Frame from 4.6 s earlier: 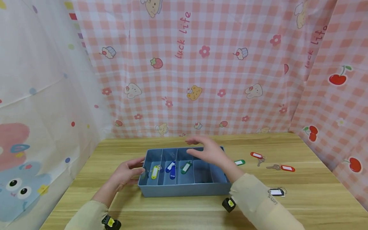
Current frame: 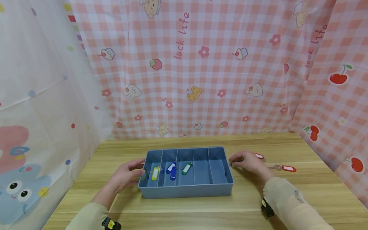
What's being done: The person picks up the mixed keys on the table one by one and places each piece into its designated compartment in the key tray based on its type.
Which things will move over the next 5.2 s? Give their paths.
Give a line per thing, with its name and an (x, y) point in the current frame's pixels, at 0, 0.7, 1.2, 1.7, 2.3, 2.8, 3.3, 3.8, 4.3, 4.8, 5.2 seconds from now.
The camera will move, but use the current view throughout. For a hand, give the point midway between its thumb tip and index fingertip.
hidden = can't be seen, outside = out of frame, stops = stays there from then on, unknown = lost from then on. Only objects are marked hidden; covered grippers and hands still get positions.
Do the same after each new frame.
key with green tag: (231, 164) (233, 166) (236, 163) (240, 159) (237, 153) (231, 150) (222, 150) (210, 153) (199, 159) (190, 163) (188, 166)
right hand: (228, 161) (229, 160) (232, 155) (234, 149) (233, 143) (228, 140) (218, 140) (206, 143) (194, 148) (185, 153) (183, 155)

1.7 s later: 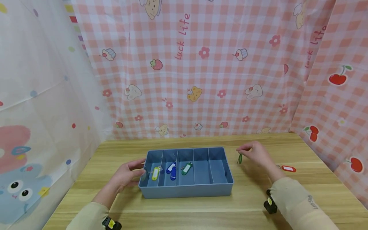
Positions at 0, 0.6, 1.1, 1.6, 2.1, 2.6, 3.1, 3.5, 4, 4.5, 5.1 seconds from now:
key with green tag: (240, 158) (238, 153) (232, 150) (222, 150) (210, 153) (200, 158) (191, 163) (189, 166) (189, 168) (185, 178) (185, 178)
right hand: (235, 149) (233, 143) (228, 140) (219, 140) (206, 143) (195, 148) (185, 152) (183, 155) stops

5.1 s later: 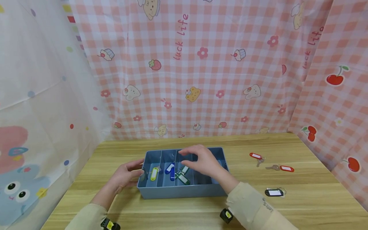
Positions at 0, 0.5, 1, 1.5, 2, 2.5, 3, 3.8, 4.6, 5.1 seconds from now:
right hand: (180, 157) (184, 157) (195, 157) (213, 157) (228, 155) (243, 156) (257, 158) (269, 159) (271, 161) (270, 164)

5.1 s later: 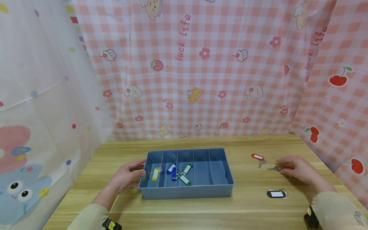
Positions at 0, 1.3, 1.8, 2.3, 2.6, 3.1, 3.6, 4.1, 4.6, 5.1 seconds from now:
key with red tag: (277, 168) (278, 169) (277, 169) (278, 168) (279, 167) (275, 166) (268, 163) (258, 162) (245, 155) (236, 152)
right hand: (272, 165) (275, 167) (275, 165) (273, 162) (272, 159) (268, 157) (263, 155) (253, 153) (241, 148) (232, 144)

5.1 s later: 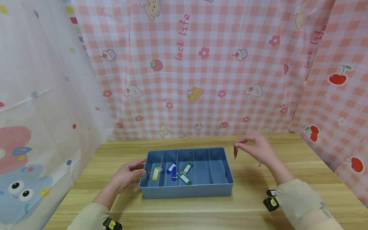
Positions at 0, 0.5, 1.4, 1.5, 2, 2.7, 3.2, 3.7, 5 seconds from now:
key with red tag: (236, 151) (226, 151) (213, 155) (213, 155) (209, 157) (208, 157) (203, 166) stops
right hand: (232, 143) (222, 143) (208, 147) (208, 147) (204, 149) (203, 150) (200, 148) (202, 149) (234, 145)

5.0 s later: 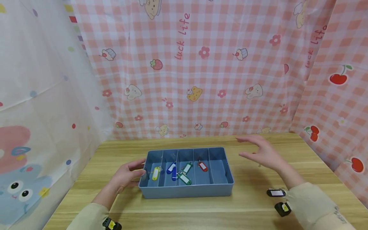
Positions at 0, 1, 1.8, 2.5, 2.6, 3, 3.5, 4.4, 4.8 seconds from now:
right hand: (235, 145) (252, 144) (257, 151) (258, 155) (258, 155) (258, 156) (258, 158) (261, 159) (261, 158)

